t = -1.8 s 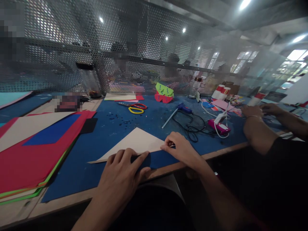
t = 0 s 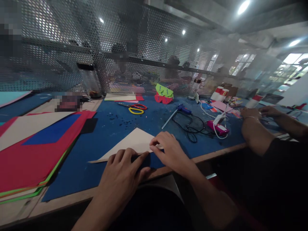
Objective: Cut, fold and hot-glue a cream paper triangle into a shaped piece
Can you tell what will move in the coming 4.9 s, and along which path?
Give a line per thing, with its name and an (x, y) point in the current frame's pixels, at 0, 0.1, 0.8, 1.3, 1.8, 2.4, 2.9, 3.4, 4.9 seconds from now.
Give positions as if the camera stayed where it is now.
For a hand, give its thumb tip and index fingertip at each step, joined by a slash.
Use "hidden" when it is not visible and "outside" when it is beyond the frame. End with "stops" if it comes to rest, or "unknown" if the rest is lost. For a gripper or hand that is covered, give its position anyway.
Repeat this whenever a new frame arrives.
left hand: (143, 165)/(147, 154) (144, 165)/(147, 154) (142, 167)/(140, 153) (138, 168)/(137, 154) (137, 170)/(140, 154) (137, 168)/(140, 155) (138, 169)/(139, 154) (123, 173)/(128, 162) (105, 157)/(103, 162)
right hand: (153, 146)/(153, 147) (150, 148)/(150, 149) (151, 149)/(151, 149) (151, 149)/(151, 149) (151, 149)/(150, 149) (147, 149)/(148, 148) stops

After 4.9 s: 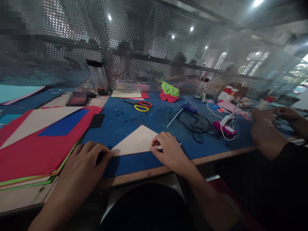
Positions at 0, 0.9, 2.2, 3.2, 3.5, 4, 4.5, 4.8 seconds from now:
left hand: (111, 152)/(110, 156) (105, 151)/(106, 150) (142, 165)/(143, 152) (141, 166)/(142, 152) (141, 166)/(143, 152) (138, 165)/(141, 153) (133, 154)/(140, 151) (133, 150)/(139, 152)
right hand: (152, 147)/(153, 146) (152, 146)/(153, 146) (150, 147)/(147, 147) (175, 145)/(167, 142) (182, 146)/(170, 140) (162, 151)/(161, 149) (160, 147)/(160, 148) (160, 145)/(161, 147)

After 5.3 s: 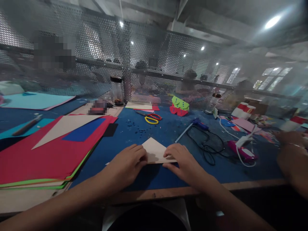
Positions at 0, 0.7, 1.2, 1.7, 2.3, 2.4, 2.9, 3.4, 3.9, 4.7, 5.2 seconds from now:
left hand: (144, 158)/(145, 164) (146, 158)/(145, 162) (143, 159)/(143, 163) (141, 157)/(142, 161) (138, 158)/(137, 162) (137, 157)/(137, 162) (137, 156)/(135, 159) (134, 156)/(131, 158) (131, 156)/(128, 158) (131, 157)/(126, 158) (131, 156)/(125, 157)
right hand: (165, 163)/(165, 159) (166, 160)/(166, 161) (165, 162)/(167, 162) (165, 162)/(167, 162) (165, 162)/(167, 162) (165, 161)/(167, 162) (166, 160)/(170, 161) (168, 159)/(172, 161) (172, 158)/(175, 161) (179, 157)/(181, 161) (181, 157)/(184, 161)

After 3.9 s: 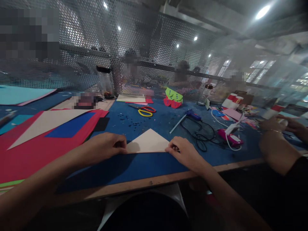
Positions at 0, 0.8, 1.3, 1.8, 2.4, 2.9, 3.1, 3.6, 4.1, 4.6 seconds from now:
left hand: (125, 150)/(123, 152) (125, 150)/(121, 152) (126, 150)/(120, 151) (126, 150)/(118, 152) (125, 150)/(118, 152) (124, 149)/(117, 151) (123, 149)/(116, 151) (121, 151)/(115, 151) (117, 150)/(113, 151) (135, 149)/(135, 145)
right hand: (167, 149)/(169, 151) (173, 147)/(175, 151) (176, 147)/(178, 150) (177, 148)/(180, 150) stops

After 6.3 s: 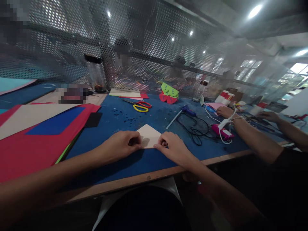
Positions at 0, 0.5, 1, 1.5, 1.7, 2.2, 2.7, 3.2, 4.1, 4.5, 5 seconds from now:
left hand: (142, 145)/(139, 146) (141, 145)/(146, 147) (140, 147)/(148, 152) (140, 147)/(148, 152) (139, 147)/(148, 151) (139, 146)/(149, 151) (139, 147)/(148, 151) (140, 146)/(149, 151) (140, 146)/(148, 151) (140, 147)/(151, 150) (139, 146)/(151, 150)
right hand: (154, 146)/(159, 146) (155, 145)/(159, 146) (155, 145)/(159, 146) (158, 145)/(163, 147) (161, 145)/(164, 146) (165, 145)/(169, 146) (166, 145)/(170, 147) (170, 143)/(174, 145) (177, 143)/(175, 141) (180, 142)/(176, 142) (152, 145)/(153, 146)

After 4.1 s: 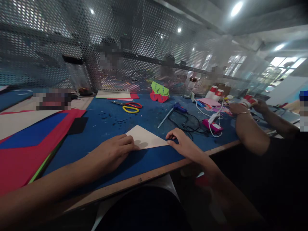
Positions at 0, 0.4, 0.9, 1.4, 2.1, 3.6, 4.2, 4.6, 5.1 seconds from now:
left hand: (130, 149)/(140, 152) (130, 149)/(143, 151) (129, 149)/(143, 152) (131, 148)/(140, 153) (125, 152)/(133, 155) (128, 148)/(122, 150) (126, 148)/(117, 151) (124, 149)/(116, 151) (118, 149)/(115, 151)
right hand: (169, 141)/(167, 139) (172, 140)/(168, 140) (143, 146)/(145, 147) (144, 147)/(145, 147) stops

